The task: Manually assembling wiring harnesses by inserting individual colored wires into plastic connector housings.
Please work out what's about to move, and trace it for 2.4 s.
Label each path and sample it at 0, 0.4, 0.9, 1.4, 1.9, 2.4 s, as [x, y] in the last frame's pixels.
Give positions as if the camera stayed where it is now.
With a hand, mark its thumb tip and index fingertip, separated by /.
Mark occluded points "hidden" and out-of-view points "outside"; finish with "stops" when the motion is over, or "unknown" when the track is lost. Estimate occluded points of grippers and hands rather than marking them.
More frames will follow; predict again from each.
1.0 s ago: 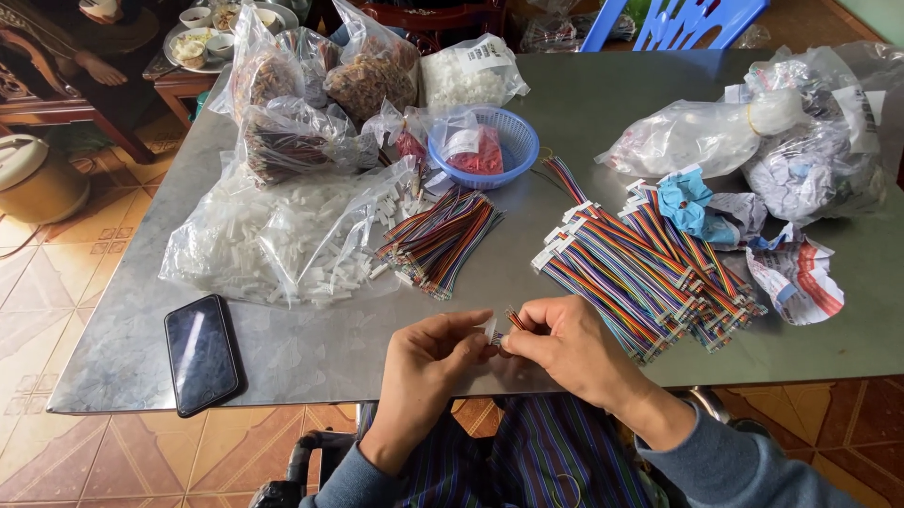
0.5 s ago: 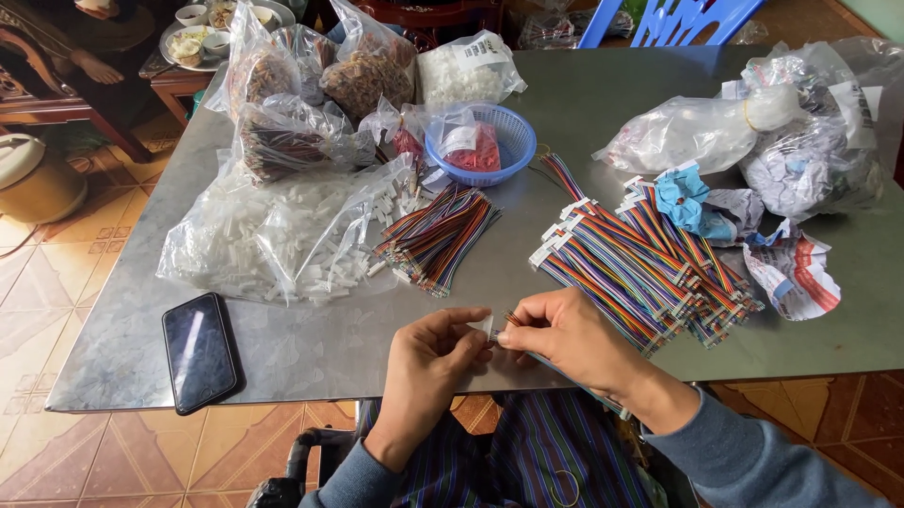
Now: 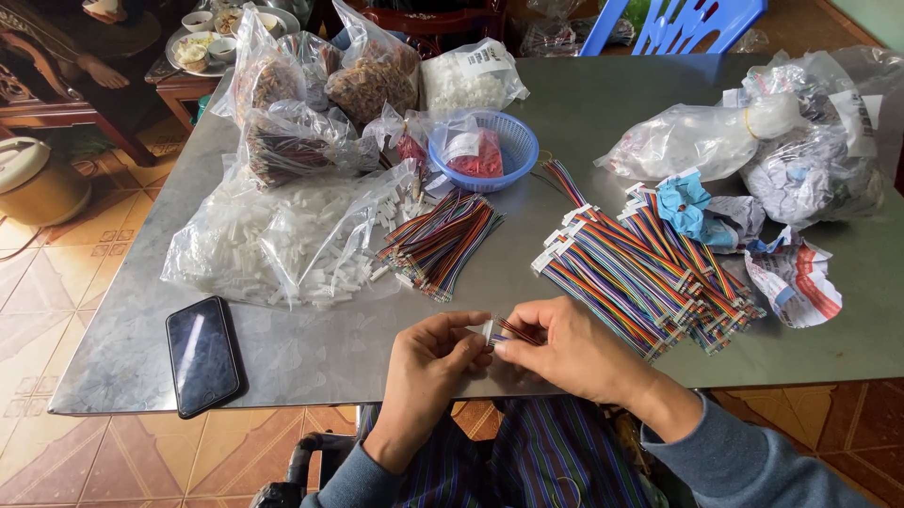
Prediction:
multicolored wire harness with white connector: [506, 333] [503, 334] [502, 333] [501, 330] [495, 325] [477, 309]
left hand: [481, 336]/[492, 320] [485, 336]/[493, 320] [482, 335]/[492, 319] [486, 328]/[488, 351] [477, 325]/[487, 342] [517, 375]/[511, 384]
right hand: [498, 347]/[524, 361] [498, 343]/[512, 363] [497, 341]/[493, 353] [491, 342]/[496, 365] [486, 334]/[487, 352] [496, 349]/[487, 339]

